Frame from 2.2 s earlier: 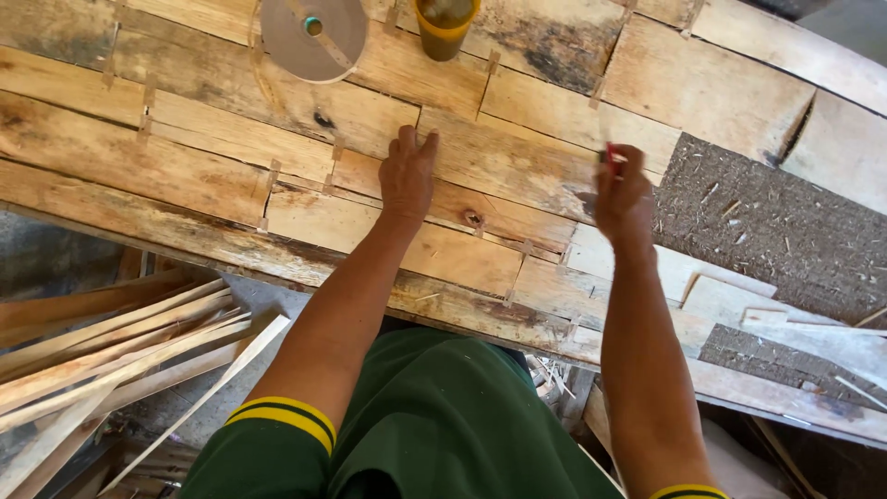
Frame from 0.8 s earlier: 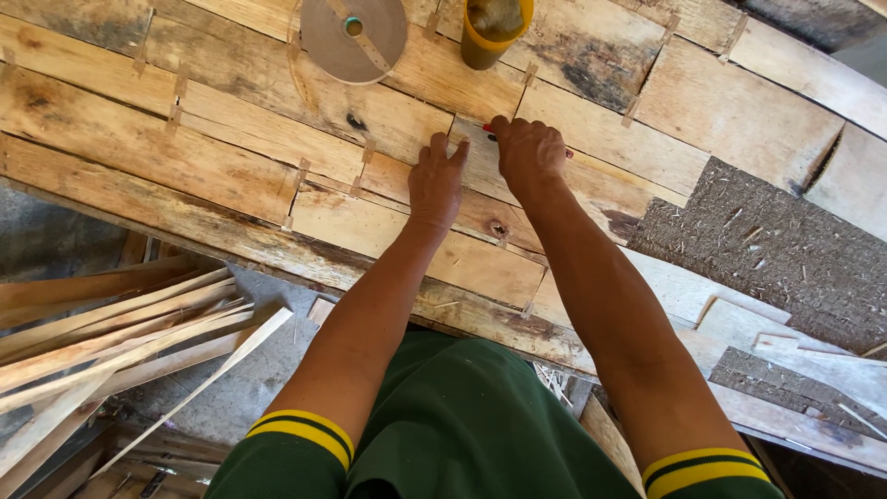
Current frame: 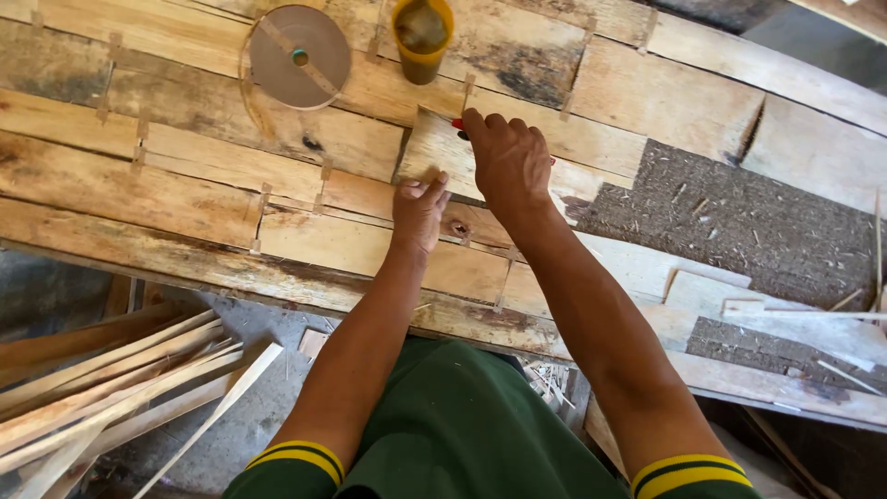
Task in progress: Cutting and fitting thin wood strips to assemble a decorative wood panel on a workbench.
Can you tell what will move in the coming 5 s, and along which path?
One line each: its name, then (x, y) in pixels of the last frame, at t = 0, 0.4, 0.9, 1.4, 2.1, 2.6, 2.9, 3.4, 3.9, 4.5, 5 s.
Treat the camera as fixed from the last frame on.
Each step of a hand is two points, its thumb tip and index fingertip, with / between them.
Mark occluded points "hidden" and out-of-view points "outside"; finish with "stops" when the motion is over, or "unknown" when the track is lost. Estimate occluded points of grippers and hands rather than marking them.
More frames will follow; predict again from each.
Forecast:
red utility knife: (464, 128) (649, 104) (722, 156) (675, 154) (671, 165) (669, 175) (664, 189) (665, 211) (654, 237) (671, 211) (658, 203)
short wood veneer piece with dark stained end: (464, 159) (573, 134) (627, 212) (643, 209) (630, 210) stops
left hand: (442, 177)/(431, 170) (559, 136)/(555, 134) (641, 160)/(624, 169) (632, 247)/(653, 202) (609, 266)/(637, 213) stops
right hand: (482, 144)/(475, 129) (672, 134)/(672, 93) (723, 174)/(728, 151) (670, 189)/(693, 147) (671, 202)/(677, 156) (661, 210)/(678, 167) (670, 223)/(673, 180) (664, 237)/(675, 199) (656, 262)/(662, 229) (671, 230)/(683, 202) (658, 223)/(671, 194)

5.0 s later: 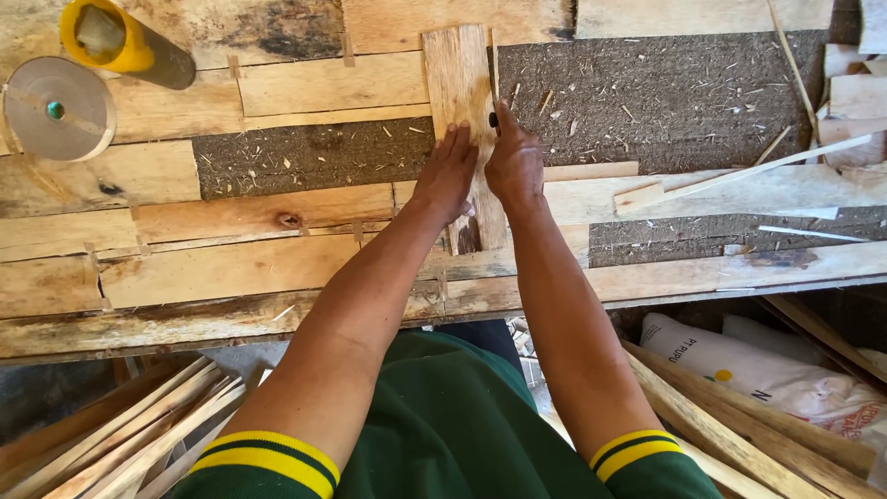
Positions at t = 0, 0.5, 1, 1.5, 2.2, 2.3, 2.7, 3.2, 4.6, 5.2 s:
red utility knife: (495, 119) (495, 137) (495, 149) (497, 167) (502, 200) (501, 204) (504, 218) (509, 244) (568, 114) (698, 359)
thin wood sliver: (495, 67) (495, 67) (495, 67) (495, 67) (495, 67) (495, 67) (495, 67) (495, 67) (566, 66) (645, 347)
left hand: (466, 209)/(475, 142) (467, 211)/(475, 143) (466, 211)/(473, 142) (464, 215)/(473, 144) (452, 196)/(476, 136) (453, 197)/(474, 138) (452, 187)/(475, 137) (466, 211)/(475, 139) (467, 214)/(474, 145) (457, 167)/(455, 130)
right hand: (503, 141)/(507, 103) (504, 156)/(504, 122) (505, 171)/(504, 137) (504, 190)/(503, 155) (511, 231)/(510, 187) (512, 236)/(509, 190) (517, 251)/(513, 204) (522, 277)/(519, 231) (555, 136)/(557, 134) (693, 344)/(698, 350)

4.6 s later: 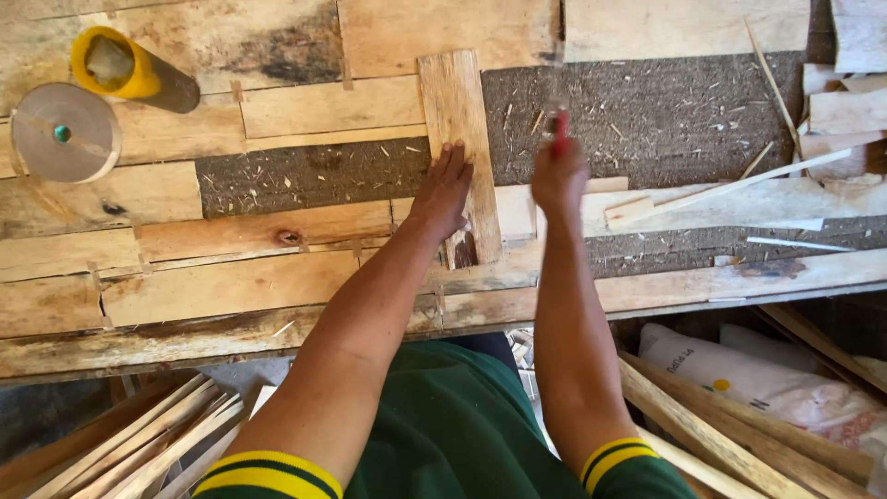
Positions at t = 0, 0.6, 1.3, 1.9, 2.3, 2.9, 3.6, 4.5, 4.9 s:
red utility knife: (560, 132) (689, 371) (611, 135) (612, 153) stops
short wood veneer piece with dark stained end: (460, 157) (462, 160) (475, 154) (357, 170) (301, 193) (274, 189) stops
thin wood sliver: (557, 90) (636, 359) hidden hidden hidden hidden hidden hidden hidden
left hand: (462, 227)/(469, 161) (453, 182)/(450, 146) (457, 165)/(454, 159) (375, 207)/(366, 208) (330, 220)/(325, 221) (217, 262)/(185, 242) (221, 255)/(189, 231) stops
right hand: (547, 152)/(550, 151) (684, 355)/(689, 361) (608, 160)/(630, 143) (512, 166)/(505, 167) (413, 207)/(415, 203) (409, 169)/(411, 169) (393, 174)/(398, 175) (406, 175)/(414, 173) (401, 173)/(409, 174)

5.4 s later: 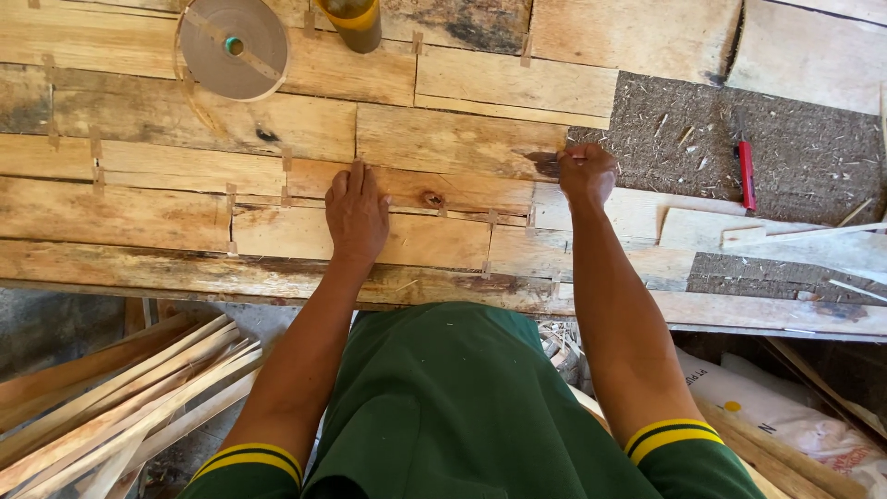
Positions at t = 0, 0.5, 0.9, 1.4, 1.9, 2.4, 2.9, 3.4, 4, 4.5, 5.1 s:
short wood veneer piece with dark stained end: (460, 141) (462, 144) (459, 145) (463, 146) (459, 145) (458, 144) (462, 146) (474, 146) stops
left hand: (388, 197)/(367, 166) (376, 180)/(360, 151) (379, 182)/(364, 150) (381, 185)/(364, 147) (404, 195)/(387, 164) (474, 224)/(456, 174) (479, 219)/(460, 170) (483, 216)/(466, 172) (530, 224)/(512, 182) stops
right hand: (562, 155)/(568, 155) (565, 154)/(571, 154) (563, 157)/(568, 155) (568, 157)/(572, 157) (592, 177)/(594, 172) (540, 263)/(539, 254) (571, 278)/(572, 270) (583, 205)/(584, 196) (566, 169)/(572, 166) (570, 163)/(573, 167) (570, 163)/(572, 167)

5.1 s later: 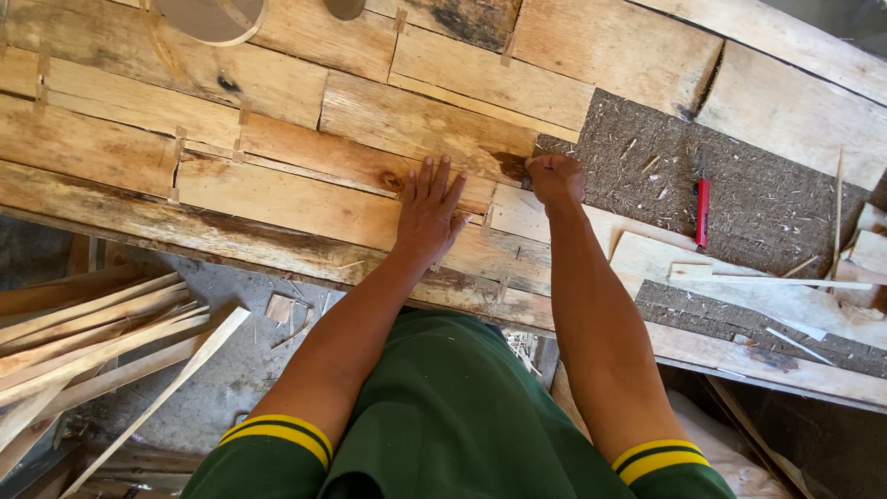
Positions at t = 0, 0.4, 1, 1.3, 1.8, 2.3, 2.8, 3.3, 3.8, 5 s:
red utility knife: (701, 205) (701, 205) (701, 205) (701, 205) (701, 205) (701, 205) (701, 205) (701, 205) (711, 191) (738, 297)
left hand: (472, 215)/(464, 170) (471, 213)/(465, 170) (470, 212)/(464, 170) (471, 213)/(464, 170) (474, 212)/(459, 166) (531, 334)/(525, 328) outside (774, 423)/(762, 402) (605, 271)/(585, 242) (571, 237)/(563, 229)
right hand: (529, 162)/(531, 167) (529, 161)/(532, 167) (528, 161)/(532, 167) (528, 162)/(532, 167) (556, 184)/(561, 189) (519, 310)/(521, 302) (563, 302)/(567, 295) (717, 286)/(730, 270) (680, 203)/(712, 178) (710, 297)/(724, 268)

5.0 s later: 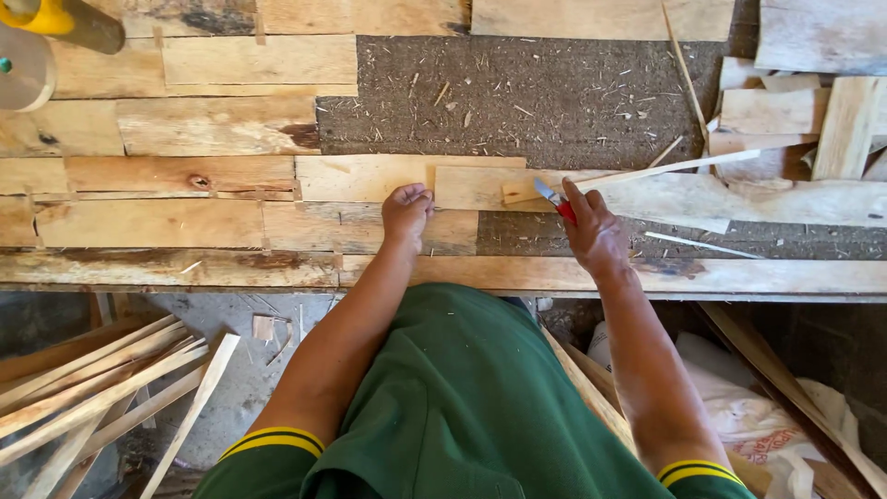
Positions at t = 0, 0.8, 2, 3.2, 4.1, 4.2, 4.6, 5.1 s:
red utility knife: (563, 208) (548, 242) (652, 204) (650, 163) (674, 137) (659, 137) (576, 161) (596, 120)
long pale wood veneer strip: (672, 197) (672, 190) (615, 192) (636, 162) (631, 166) (625, 159) (619, 152) (621, 115)
left hand: (430, 192)/(425, 187) (445, 182)/(443, 175) (367, 158)/(365, 156) (335, 166)/(338, 157) (334, 145)/(330, 135) (335, 143)/(331, 133) (336, 136)/(334, 128) (349, 115)/(345, 97)
right hand: (562, 217)/(566, 182) (556, 237)/(559, 236) (636, 226)/(667, 177) (650, 190)/(660, 142) (661, 159)/(672, 151) (640, 163)/(657, 138) (573, 187)/(584, 128) (602, 145)/(609, 86)

